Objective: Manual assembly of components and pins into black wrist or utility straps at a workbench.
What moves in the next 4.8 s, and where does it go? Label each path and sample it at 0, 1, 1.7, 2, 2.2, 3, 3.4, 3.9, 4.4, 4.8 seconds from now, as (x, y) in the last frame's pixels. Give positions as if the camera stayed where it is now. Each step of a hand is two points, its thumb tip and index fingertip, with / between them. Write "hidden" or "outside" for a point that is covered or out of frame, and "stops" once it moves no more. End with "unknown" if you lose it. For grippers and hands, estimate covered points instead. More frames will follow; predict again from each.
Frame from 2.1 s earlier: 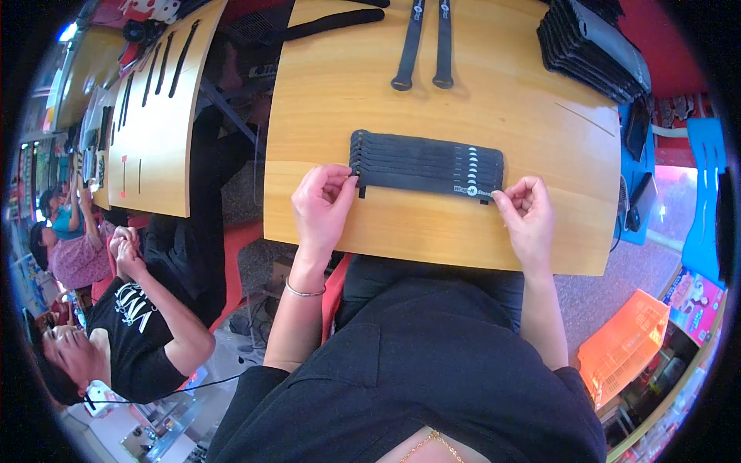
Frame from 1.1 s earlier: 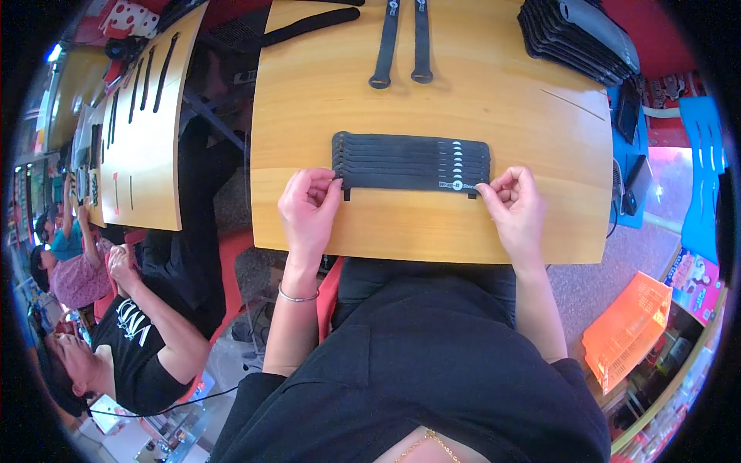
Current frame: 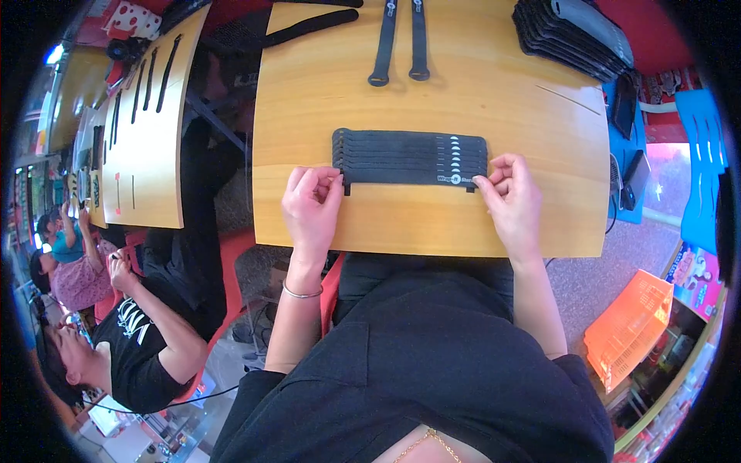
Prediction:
dark gray strap with white logo: (419, 31) (419, 31) (473, 110) (477, 194) (446, 204) (414, 192) (411, 184) stops
left hand: (339, 175)/(335, 169) (487, 242)/(491, 174) (455, 189)/(414, 128) (412, 209)/(415, 202) (374, 207)/(380, 198) (339, 188)/(338, 175) (339, 178)/(334, 173) stops
right hand: (482, 177)/(501, 160) (446, 64)/(464, 38) (471, 98)/(471, 88) (475, 196)/(475, 187) (503, 202)/(509, 190) (497, 197)/(498, 186) (490, 188)/(497, 184) (488, 183)/(496, 181) stops

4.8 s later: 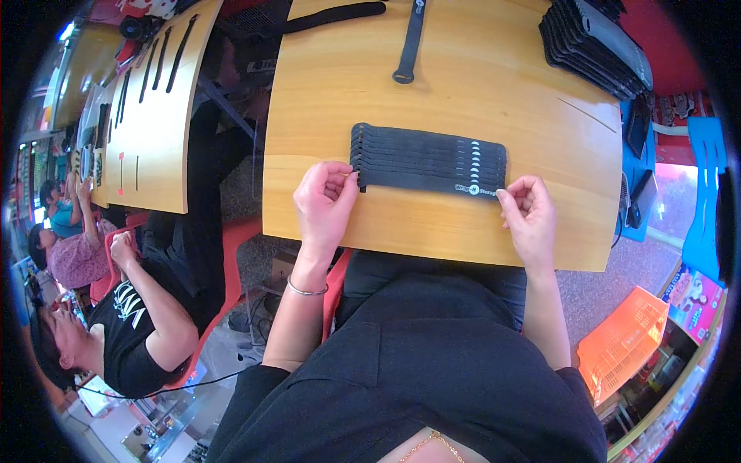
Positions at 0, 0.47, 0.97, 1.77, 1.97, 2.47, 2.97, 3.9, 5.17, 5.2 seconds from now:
dark gray strap with white logo: (413, 32) (413, 32) (413, 32) (413, 32) (413, 32) (413, 32) (413, 32) (468, 69) (427, 192) (427, 191)
right hand: (503, 188)/(513, 188) (500, 188)/(512, 190) (499, 188)/(511, 192) (498, 188)/(511, 192) (497, 189)/(511, 191) (501, 197)/(506, 191) (497, 196)/(497, 190) (503, 194)/(512, 170) (504, 205)/(505, 195) (505, 204)/(506, 194)

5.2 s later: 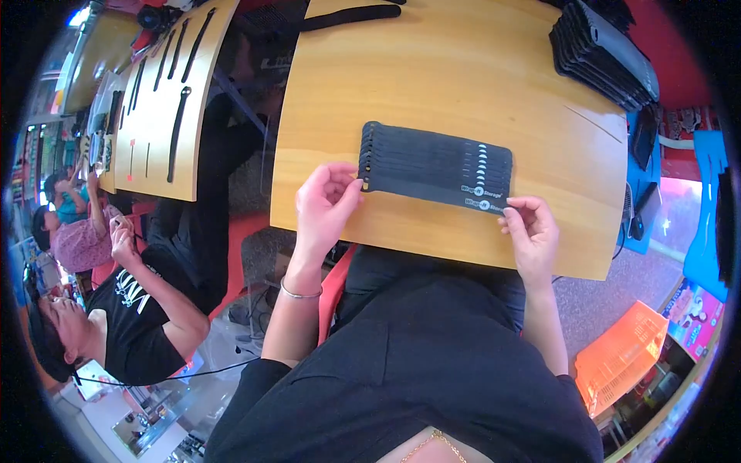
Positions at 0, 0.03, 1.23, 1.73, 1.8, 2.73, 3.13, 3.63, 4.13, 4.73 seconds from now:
right hand: (508, 209)/(509, 199) (509, 208)/(510, 198) (505, 202)/(517, 198) (502, 199)/(514, 197) (502, 199)/(514, 197) (501, 198)/(512, 197) (502, 198)/(512, 197) (502, 198)/(511, 197) (505, 196)/(513, 192) (484, 222)/(498, 186)

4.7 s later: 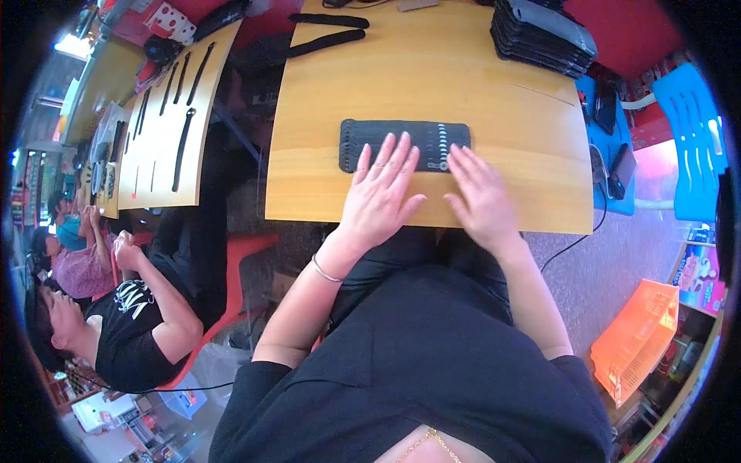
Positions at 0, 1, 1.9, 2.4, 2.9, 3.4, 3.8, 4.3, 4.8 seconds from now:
bundle of overlapping dark straps: (405, 145) (405, 145) (405, 145) (414, 144) (416, 134) (443, 166) (483, 157) (534, 115) (566, 18)
left hand: (421, 187)/(413, 145) (394, 129)/(387, 96) (397, 140)/(387, 107) (398, 140)/(388, 107) (300, 131)/(320, 98) (383, 141)/(395, 152) (423, 128)/(437, 141) (437, 64)/(481, 86) outside
right hand: (455, 190)/(460, 154) (407, 136)/(417, 98) (460, 127)/(472, 100) (455, 127)/(463, 105) (450, 161)/(488, 87) (508, 153)/(528, 130) (552, 148)/(555, 127) (591, 142)/(601, 127) (627, 60)/(619, 38)

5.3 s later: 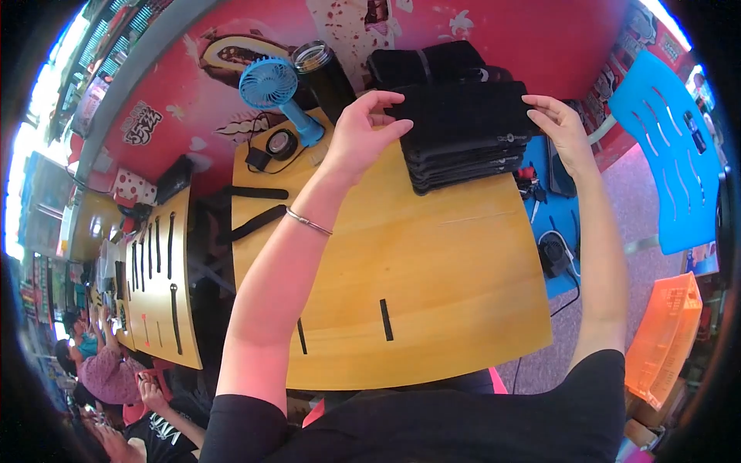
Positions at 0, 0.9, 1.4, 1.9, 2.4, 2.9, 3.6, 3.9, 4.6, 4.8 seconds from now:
plain black rounded strap: (258, 221) (258, 221) (258, 221) (258, 221) (258, 221) (259, 224) (229, 339) (304, 391) (405, 457) (400, 459)
left hand: (412, 122)/(405, 98) (417, 133)/(405, 110) (421, 135)/(410, 112) (424, 136)/(415, 118) (416, 139)/(407, 115) (269, 223)/(251, 209) (235, 350)/(228, 346) (309, 404)/(299, 393) (397, 462)/(384, 452) outside/(383, 456)
right hand: (533, 110)/(526, 95) (529, 119)/(523, 105) (528, 121)/(524, 107) (524, 125)/(524, 111) (526, 124)/(527, 105) (474, 281)/(469, 275) (460, 280)/(460, 276) (427, 347)/(426, 324) outside/(443, 460) outside/(429, 460)

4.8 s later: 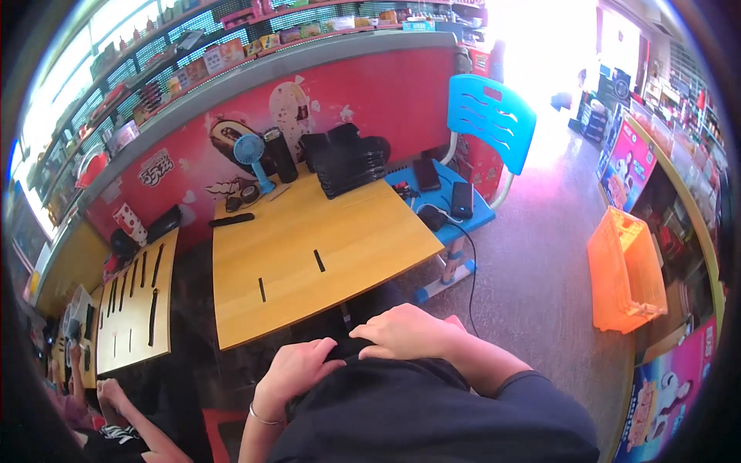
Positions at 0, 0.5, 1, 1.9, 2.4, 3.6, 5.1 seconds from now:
plain black rounded strap: (345, 345) (328, 321) (340, 309) (341, 321) (342, 327) (331, 342) (282, 266)
left hand: (347, 363)/(330, 351) (329, 345)/(318, 334) (334, 332)/(334, 329) (330, 329)/(349, 338) (322, 323)/(343, 336) (302, 315)/(315, 320) (276, 310)/(265, 299)
right hand: (368, 351)/(368, 328) (356, 339)/(340, 306) (356, 325)/(341, 285) (357, 333)/(337, 290) (360, 326)/(348, 291) (340, 362)/(349, 347) (571, 145)/outside

